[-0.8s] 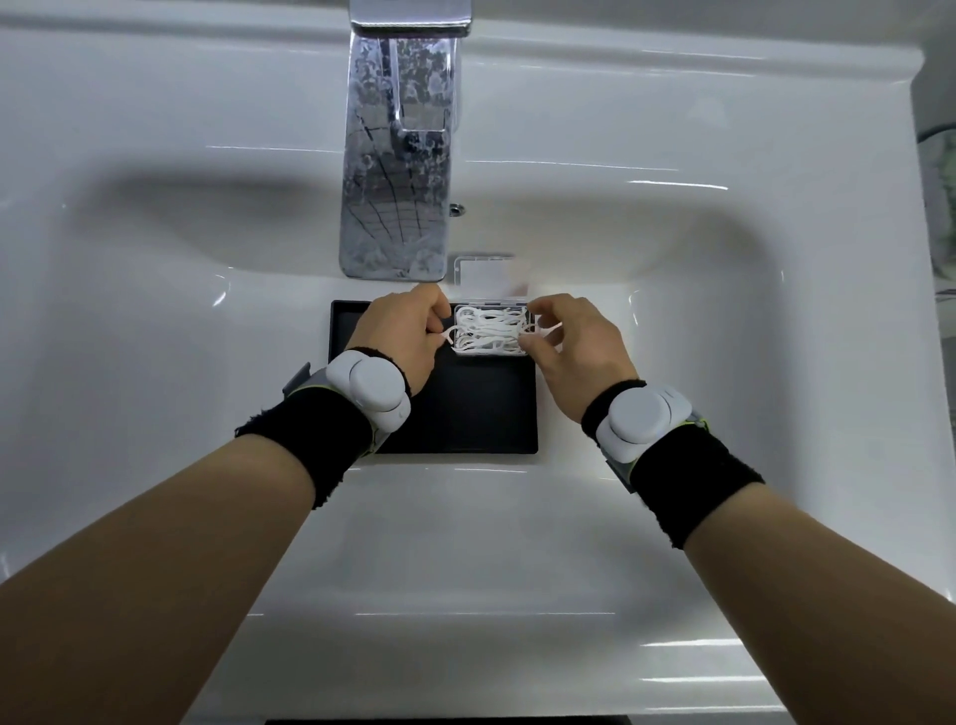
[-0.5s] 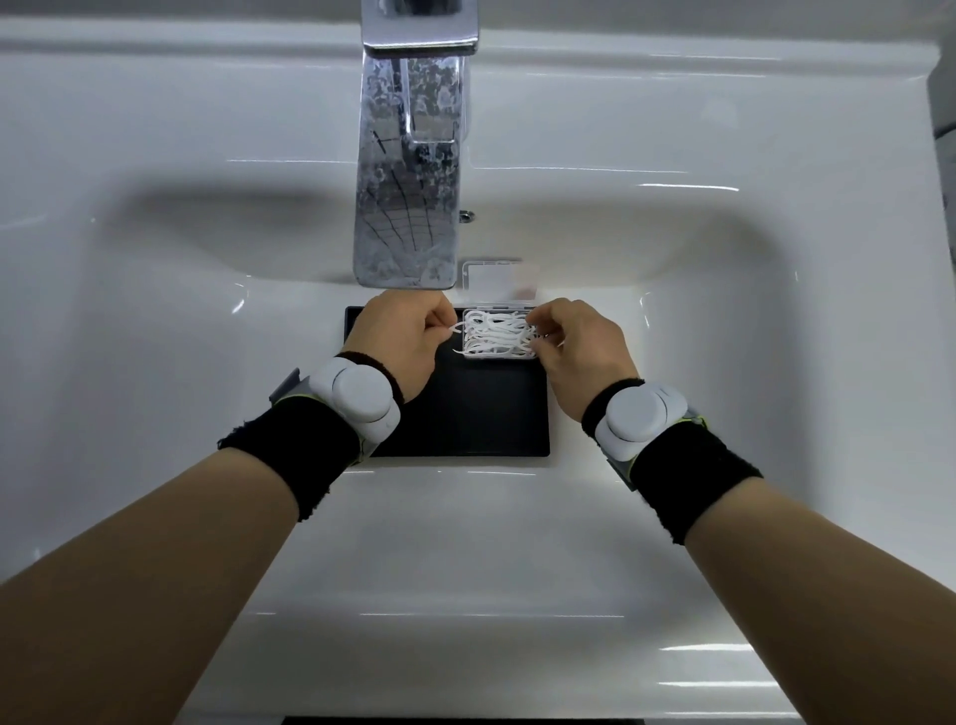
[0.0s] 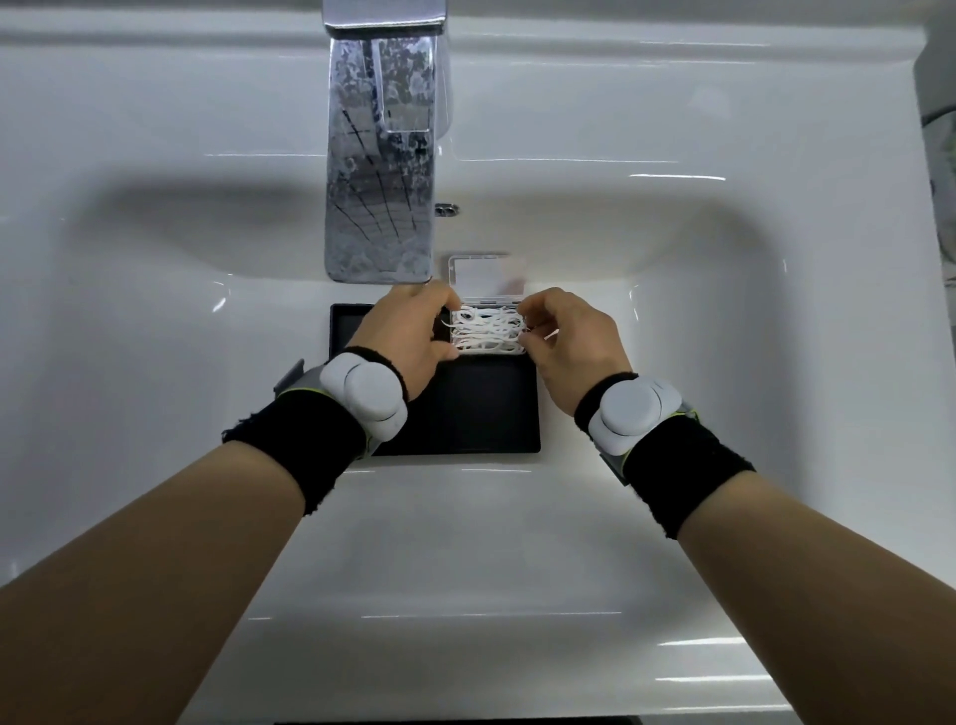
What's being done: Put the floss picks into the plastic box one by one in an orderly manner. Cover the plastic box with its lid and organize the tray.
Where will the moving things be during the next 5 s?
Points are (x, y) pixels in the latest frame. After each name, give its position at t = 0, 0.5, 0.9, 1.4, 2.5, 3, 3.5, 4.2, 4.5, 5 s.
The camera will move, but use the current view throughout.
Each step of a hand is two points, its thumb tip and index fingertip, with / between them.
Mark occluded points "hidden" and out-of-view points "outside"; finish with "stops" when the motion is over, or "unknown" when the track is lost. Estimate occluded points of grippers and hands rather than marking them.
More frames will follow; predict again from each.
clear plastic floss box with blue and red label: (487, 329) (487, 329) (487, 329) (489, 331) (444, 368) (445, 369) (446, 371) (419, 352) (375, 338) (378, 340)
bunch of white floss picks: (487, 330) (490, 328) (493, 328) (489, 332) (443, 371) (443, 372) hidden hidden hidden hidden
left hand: (453, 345)/(457, 307) (452, 333)/(463, 316) (461, 328)/(450, 292) (466, 361)/(458, 283) (407, 361)/(403, 325) (400, 356)/(408, 333) (420, 371)/(414, 347) (383, 353)/(376, 332) (338, 338)/(332, 317) (334, 379)/(305, 342)
right hand: (529, 332)/(520, 310) (532, 327)/(520, 304) (531, 316)/(539, 273) (510, 363)/(539, 266) (468, 368)/(487, 301) (473, 368)/(486, 309) (475, 356)/(477, 348) (436, 352)/(457, 324) (396, 339)/(409, 310) (473, 368)/(484, 329)

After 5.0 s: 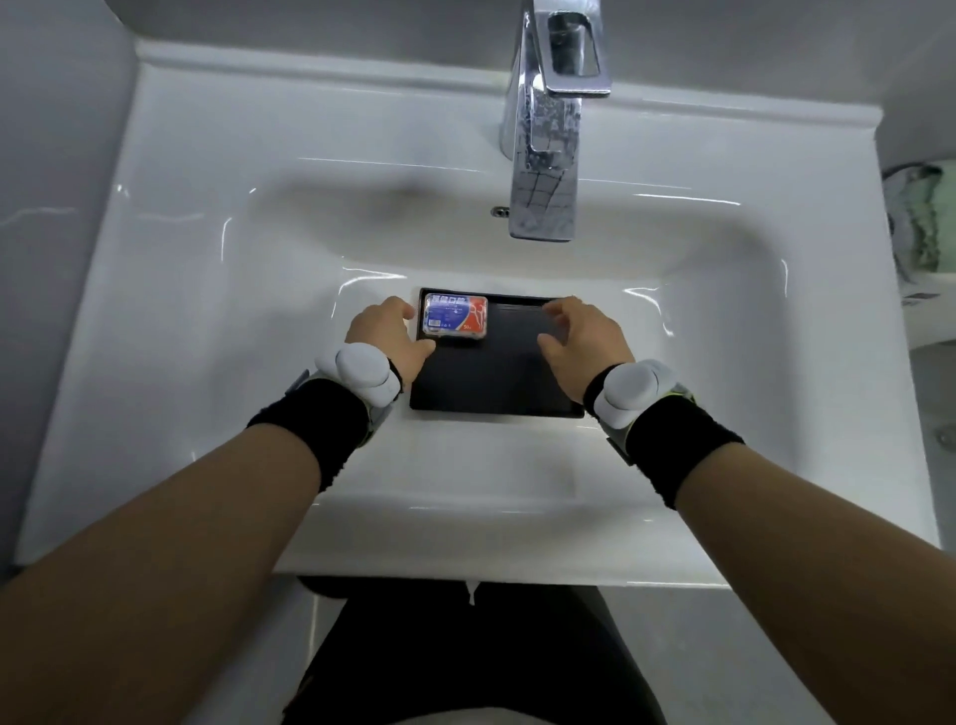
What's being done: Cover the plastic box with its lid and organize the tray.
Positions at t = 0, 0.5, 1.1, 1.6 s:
clear plastic floss box with blue and red label: (454, 315) (454, 315) (645, 244) (729, 138)
black rectangular tray: (499, 354) (504, 352) (684, 302) (765, 195)
left hand: (433, 337)/(408, 309) (418, 370)/(418, 347) (593, 318)/(599, 281) (680, 202)/(679, 178)
right hand: (544, 333)/(550, 306) (590, 386)/(594, 380) (822, 357)/(809, 349) (892, 250)/(872, 246)

